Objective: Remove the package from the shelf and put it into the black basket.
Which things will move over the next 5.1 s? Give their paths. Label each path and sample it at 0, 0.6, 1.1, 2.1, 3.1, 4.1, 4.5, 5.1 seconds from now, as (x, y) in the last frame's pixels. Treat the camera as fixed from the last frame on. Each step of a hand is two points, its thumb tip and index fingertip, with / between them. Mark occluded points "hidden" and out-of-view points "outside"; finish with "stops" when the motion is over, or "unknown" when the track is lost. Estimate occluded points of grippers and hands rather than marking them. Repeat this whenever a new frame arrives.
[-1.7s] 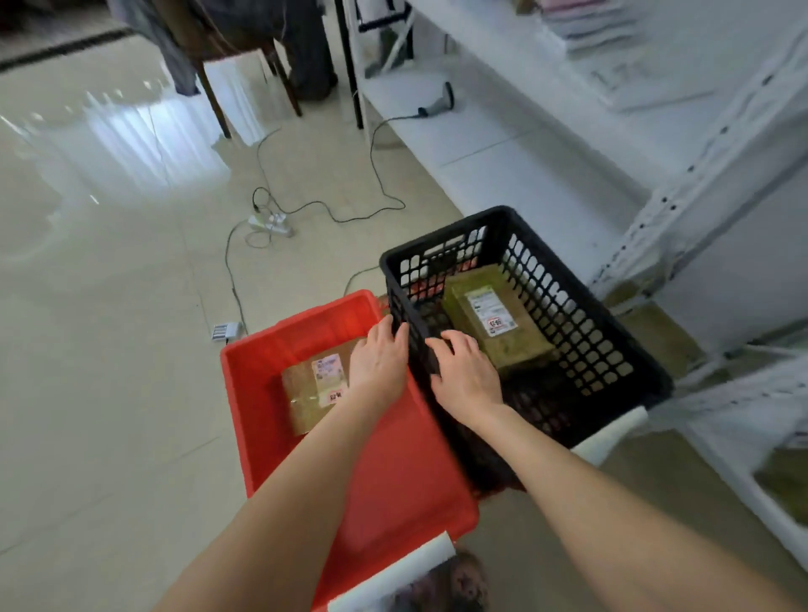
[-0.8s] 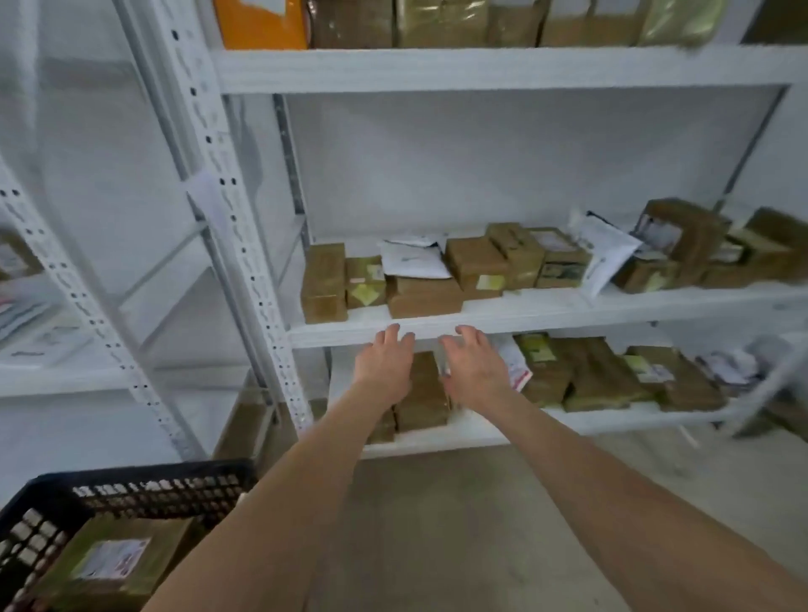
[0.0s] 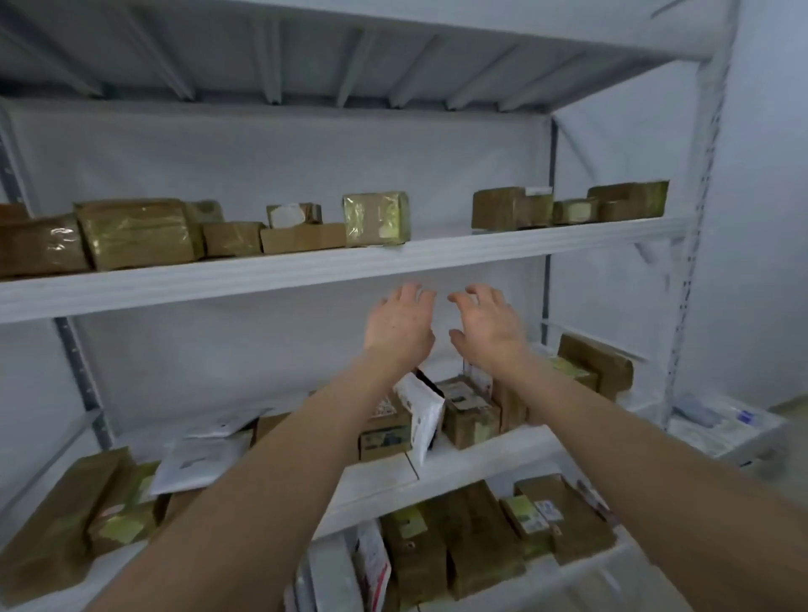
small yellow-taped box: (376, 218) (377, 221) (415, 212) (447, 181) (425, 190) (444, 213) stops
small thin box with white end label: (294, 215) (294, 215) (294, 215) (294, 215) (294, 215) (291, 215) (303, 187) (356, 171)
left hand: (426, 321)/(430, 282) (367, 165)/(347, 154) (408, 186)/(379, 187) (435, 171)/(434, 163) (427, 191)/(426, 178) (263, 194)/(248, 181) (289, 178)/(291, 186) (350, 178)/(331, 167)
right hand: (451, 327)/(453, 289) (383, 199)/(409, 184) (438, 193)/(439, 196) (460, 178)/(458, 183) (448, 181)/(458, 167) (301, 199)/(316, 186) (318, 193)/(321, 194) (394, 197)/(391, 173)

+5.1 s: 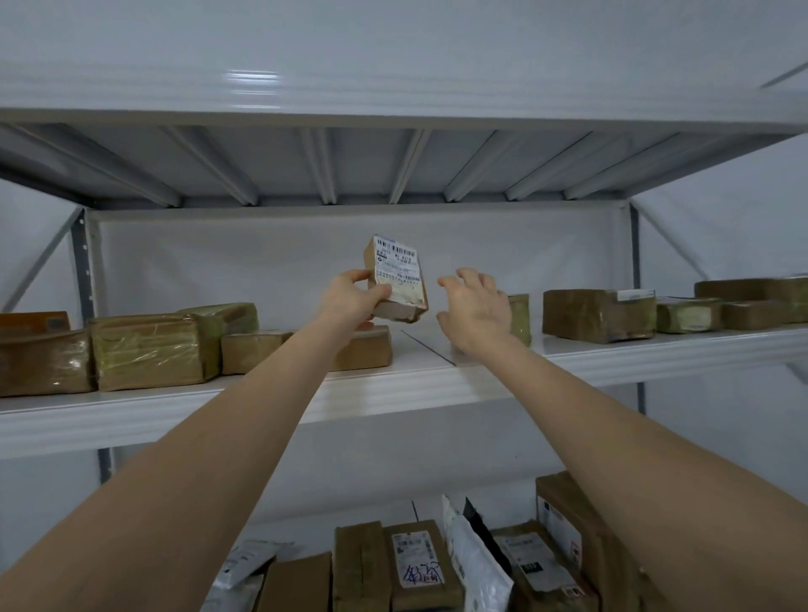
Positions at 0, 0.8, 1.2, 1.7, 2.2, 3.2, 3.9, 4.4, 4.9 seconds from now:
small thin box with white end label: (396, 278) (439, 324) (460, 347) stops
flat brown box with blue-white label: (360, 350) (360, 350) (332, 350) (335, 360) (363, 413) outside outside outside outside
left hand: (389, 286)/(370, 271) (340, 298)/(342, 290) (285, 330)/(286, 332) (291, 342)/(288, 353) (316, 437)/(300, 434) outside outside outside outside
right hand: (443, 306)/(440, 277) (405, 306)/(408, 286) (376, 345)/(368, 333) (381, 325)/(396, 340) (404, 430)/(427, 422) outside outside outside outside

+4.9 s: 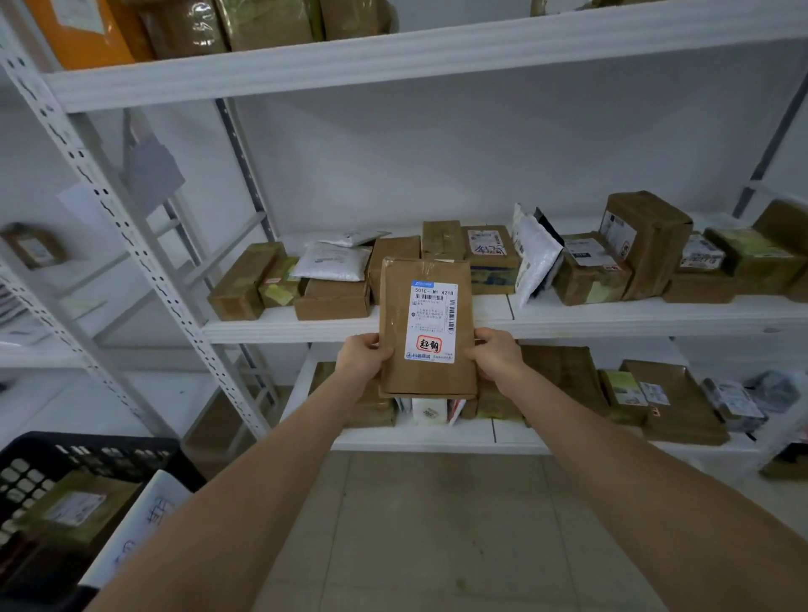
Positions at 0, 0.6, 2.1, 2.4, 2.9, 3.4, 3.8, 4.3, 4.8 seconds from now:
flat brown box with blue-white label: (427, 328) (299, 402) outside outside (51, 496) (73, 493) stops
left hand: (391, 346)/(386, 340) (259, 445)/(262, 435) outside outside (39, 515)/(20, 523) (64, 515)/(61, 515) (62, 520)/(46, 527) (50, 493)/(45, 465) (143, 411)/(156, 376)
right hand: (466, 347)/(461, 338) (320, 417)/(335, 384) outside (34, 508)/(65, 494) (53, 504)/(68, 486) (113, 514)/(68, 504) (109, 510)/(77, 495) (91, 472)/(81, 442) (183, 402)/(184, 366)

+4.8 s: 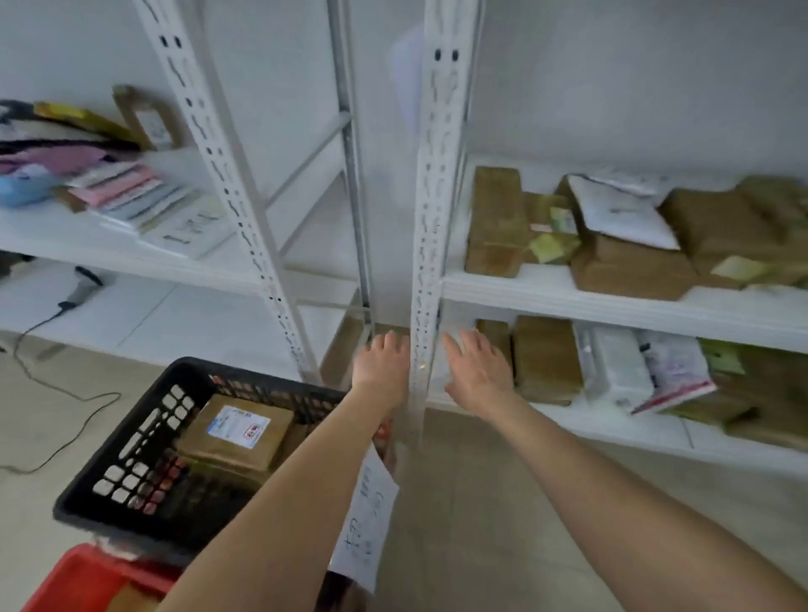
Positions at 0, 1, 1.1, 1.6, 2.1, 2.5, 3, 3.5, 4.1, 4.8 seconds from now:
left hand: (397, 381)/(403, 336) outside outside outside outside outside outside outside outside outside
right hand: (451, 380)/(445, 331) outside outside outside outside outside outside outside outside outside

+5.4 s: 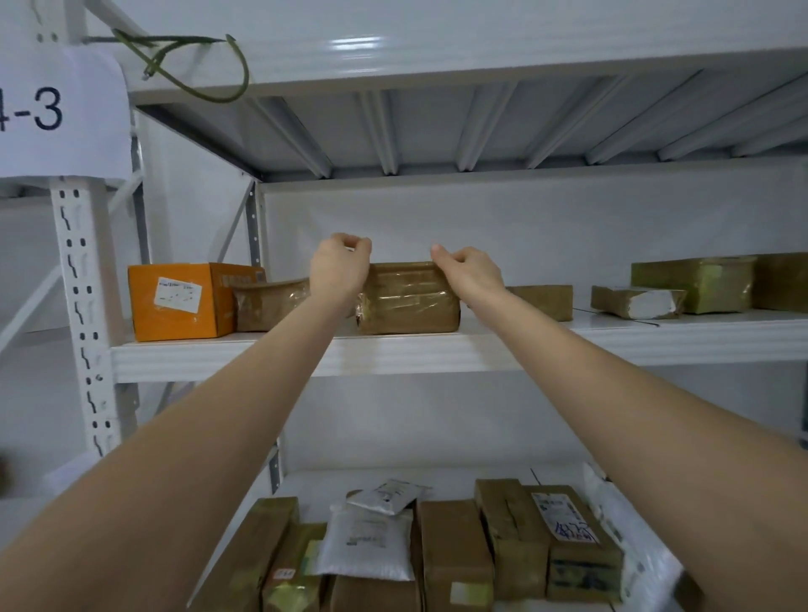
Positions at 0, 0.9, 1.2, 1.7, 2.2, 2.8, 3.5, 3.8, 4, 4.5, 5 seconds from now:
large package wrapped in yellow tape: (408, 298) (436, 353) (432, 312) (389, 344) (304, 605) outside outside outside outside outside outside
left hand: (365, 237)/(360, 240) (377, 413)/(365, 367) (378, 382)/(367, 335) (344, 393)/(349, 366) outside outside outside outside outside outside outside
right hand: (433, 242)/(441, 267) (477, 423)/(501, 368) (470, 398)/(515, 328) (432, 399)/(466, 360) outside/(383, 593) outside outside outside outside outside outside

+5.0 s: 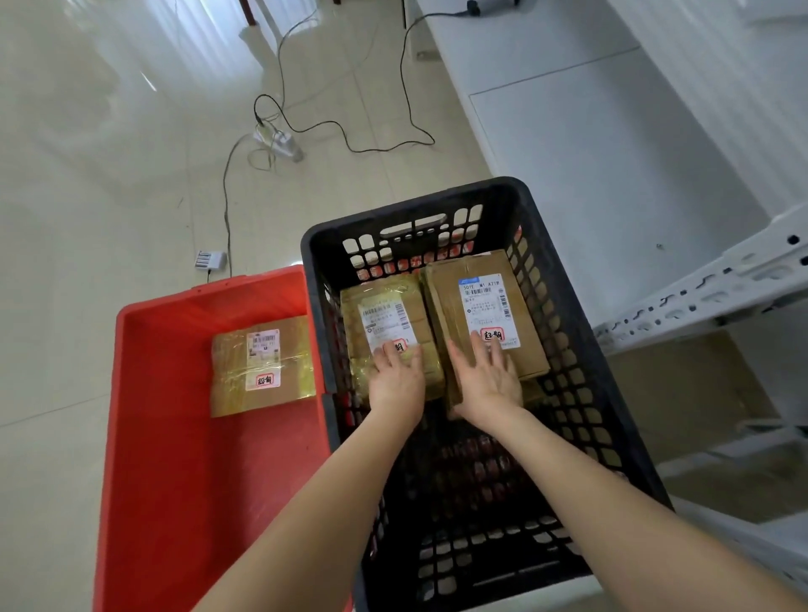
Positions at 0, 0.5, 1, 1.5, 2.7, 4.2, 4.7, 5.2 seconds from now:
left hand: (404, 397)/(411, 339) (406, 406)/(419, 348) (419, 392)/(432, 339) (584, 495)/(648, 435) unknown
right hand: (453, 407)/(452, 336) (479, 397)/(451, 333) (494, 414)/(499, 338) (673, 579)/(750, 500) unknown

